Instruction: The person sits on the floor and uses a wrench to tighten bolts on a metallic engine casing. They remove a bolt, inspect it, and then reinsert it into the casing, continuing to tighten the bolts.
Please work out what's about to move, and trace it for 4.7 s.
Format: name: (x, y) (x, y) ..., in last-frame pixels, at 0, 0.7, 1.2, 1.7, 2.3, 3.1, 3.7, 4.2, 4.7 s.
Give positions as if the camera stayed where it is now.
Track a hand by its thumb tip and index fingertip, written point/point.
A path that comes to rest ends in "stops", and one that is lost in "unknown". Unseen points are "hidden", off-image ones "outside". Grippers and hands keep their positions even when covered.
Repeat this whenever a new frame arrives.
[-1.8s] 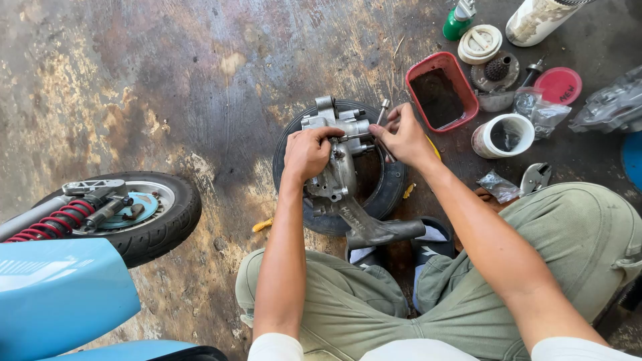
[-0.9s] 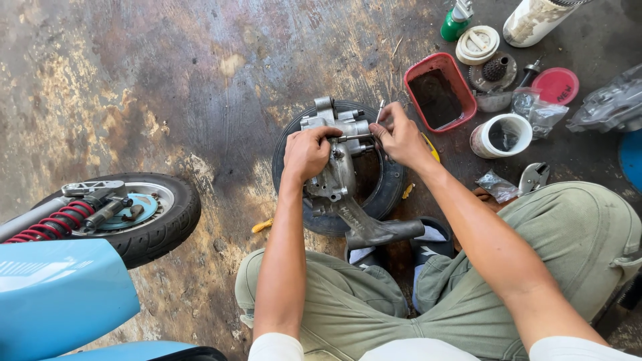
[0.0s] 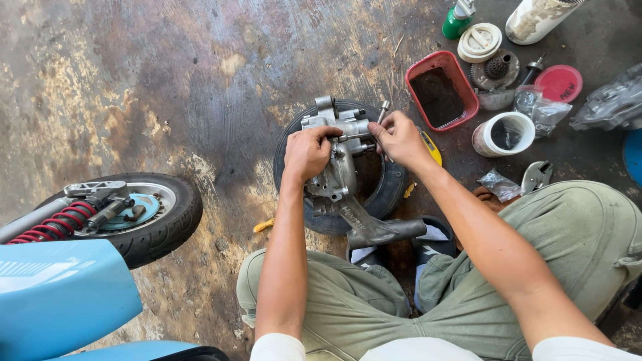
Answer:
right hand: (374, 124)/(382, 127) (369, 124)/(377, 142) (377, 150)/(372, 116) (381, 128)/(375, 116) (371, 126)/(379, 133) (373, 125)/(378, 131) (371, 130)/(378, 141) (376, 129)/(375, 117) (386, 142)/(369, 115)

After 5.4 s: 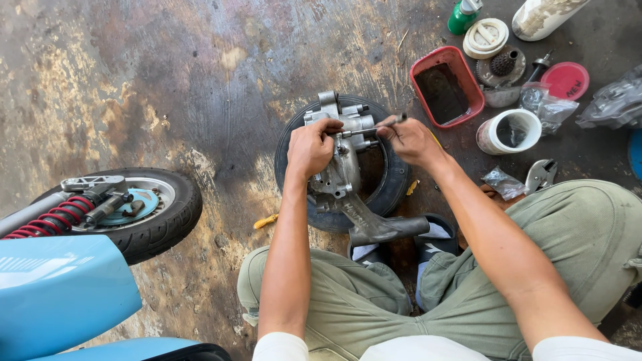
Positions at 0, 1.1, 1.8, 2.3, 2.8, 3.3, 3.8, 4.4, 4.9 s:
Y-shaped socket wrench: (381, 128) (382, 129) (391, 119) (379, 127) (378, 128) (380, 127) stops
left hand: (323, 138)/(341, 128) (324, 138)/(342, 128) (323, 139)/(340, 127) (319, 138)/(334, 127) (320, 138)/(335, 128) (320, 138)/(335, 128) (318, 138)/(333, 127) (320, 134)/(333, 125) (336, 141)/(338, 133)
right hand: (378, 129)/(375, 131) (376, 127)/(383, 139) (386, 126)/(385, 118) (374, 131)/(371, 126) (372, 132)/(369, 127) (372, 124)/(377, 125) (374, 123)/(380, 123) (371, 123)/(371, 120) (377, 118)/(384, 109)

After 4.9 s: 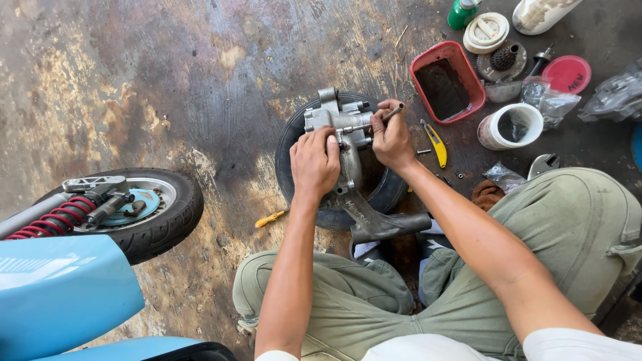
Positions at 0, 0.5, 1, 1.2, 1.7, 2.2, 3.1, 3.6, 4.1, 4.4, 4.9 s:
gray metal engine casing: (344, 157) (342, 158) (341, 157) (341, 158) (342, 158) (335, 155) (314, 162) (316, 160) (329, 159) (333, 161) (335, 165)
Y-shaped socket wrench: (379, 122) (378, 120) (377, 120) (377, 120) (377, 120) (382, 108) (357, 126) (371, 128) (401, 131) (399, 136) (351, 158)
left hand: (333, 139)/(334, 132) (326, 138)/(327, 129) (325, 141)/(327, 128) (325, 141)/(327, 128) (325, 142)/(327, 129) (332, 155)/(312, 136) (289, 162)/(271, 152) (294, 162)/(274, 160) (298, 164)/(290, 146) (296, 158)/(297, 144) (294, 151)/(300, 145)
right hand: (374, 116)/(381, 107) (372, 114)/(377, 107) (374, 108)/(375, 102) (373, 108)/(375, 101) (373, 114)/(376, 103) (374, 109)/(365, 98) (349, 118)/(350, 111) (358, 121)/(364, 126) (389, 124)/(396, 133) (386, 132)/(396, 142) (340, 157)/(332, 146)

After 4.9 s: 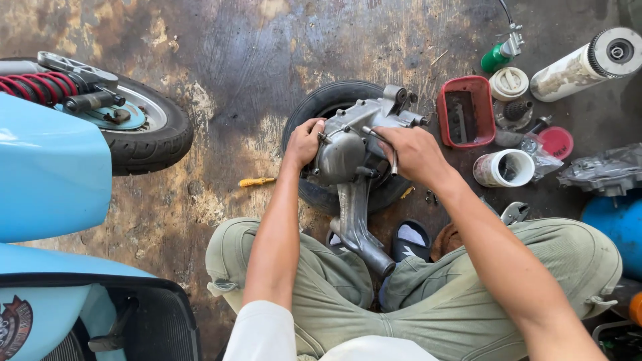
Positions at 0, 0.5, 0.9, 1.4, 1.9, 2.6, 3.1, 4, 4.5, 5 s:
gray metal engine casing: (354, 151) (353, 153) (353, 153) (354, 153) (354, 151) (354, 150) (355, 148) (354, 148) (356, 147) (366, 143)
Y-shaped socket wrench: (392, 146) (377, 140) (373, 139) (372, 142) (374, 141) (387, 128) (387, 129) (384, 129) (423, 112) (436, 139)
left hand: (322, 122)/(327, 120) (326, 123)/(329, 122) (327, 122)/(330, 122) (327, 122)/(330, 121) (326, 121)/(329, 120) (327, 118)/(329, 118) (328, 116)/(330, 116) (329, 116)/(330, 116) (333, 114)/(327, 110) (353, 130)/(336, 109)
right hand: (383, 141)/(377, 129) (366, 132)/(364, 125) (361, 133)/(363, 123) (368, 133)/(378, 140) (365, 133)/(378, 139) (379, 129)/(374, 120) (376, 126)/(369, 123) (371, 128)/(366, 124) (412, 106)/(404, 94) (435, 128)/(424, 139)

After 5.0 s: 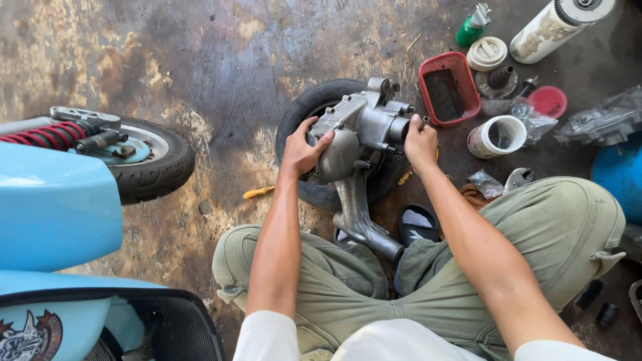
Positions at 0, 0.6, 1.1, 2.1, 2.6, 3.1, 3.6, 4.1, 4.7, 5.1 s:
gray metal engine casing: (352, 144) (357, 117) (353, 122) (349, 124) (348, 126) (348, 125) (349, 121) (370, 120) (379, 113) (380, 107)
Y-shaped socket wrench: (421, 127) (417, 99) (416, 111) (392, 106) (390, 105) (390, 106) (416, 99) (455, 159) (455, 168) (453, 169)
left hand: (334, 134)/(318, 118) (344, 113)/(313, 98) (353, 115)/(316, 95) (329, 100)/(317, 94) (324, 102)/(317, 94) (326, 103)/(317, 95) (325, 101)/(315, 92) (343, 97)/(330, 87) (357, 90)/(342, 80) (356, 84)/(341, 73)
right hand: (417, 118)/(410, 130) (409, 88)/(400, 103) (404, 102)/(401, 108) (378, 102)/(371, 100) (373, 103)/(368, 98) (372, 105)/(368, 101) (401, 96)/(391, 92) (454, 164)/(447, 157) (445, 175)/(445, 172) (442, 175)/(445, 174)

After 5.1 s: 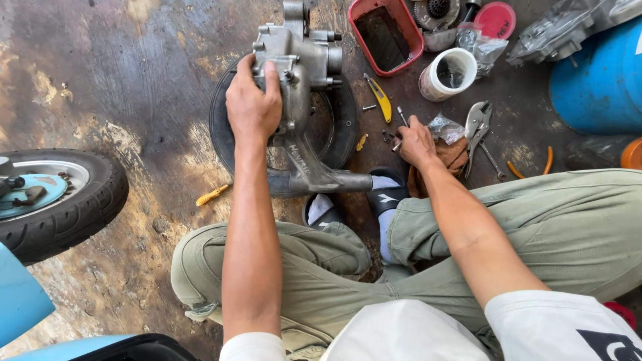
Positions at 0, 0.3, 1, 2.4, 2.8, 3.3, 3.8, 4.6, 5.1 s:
gray metal engine casing: (295, 85) (304, 87) (317, 90) (319, 73) stops
Y-shaped socket wrench: (407, 129) (408, 110) (436, 99) (478, 86) (437, 112) (420, 119) (408, 151) (415, 145) (415, 145)
small dark bolt: (391, 135) (394, 130) (410, 99) (427, 101) (409, 125) (373, 111) (361, 116) (372, 92) (361, 91)
left hand: (268, 66)/(251, 58) (287, 58)/(264, 52) (302, 67)/(283, 49) (392, 128)/(397, 108) (392, 132)/(395, 126) (359, 120)/(358, 117) (354, 124)/(351, 123) (357, 106)/(356, 104) (351, 109)/(350, 106)
right hand: (398, 138)/(401, 137) (407, 116)/(404, 112) (409, 102)/(407, 92) (416, 115)/(413, 106) (405, 135)/(404, 126) (415, 131)/(414, 127) (404, 157)/(403, 150) (377, 125)/(373, 121) (344, 126)/(346, 126)

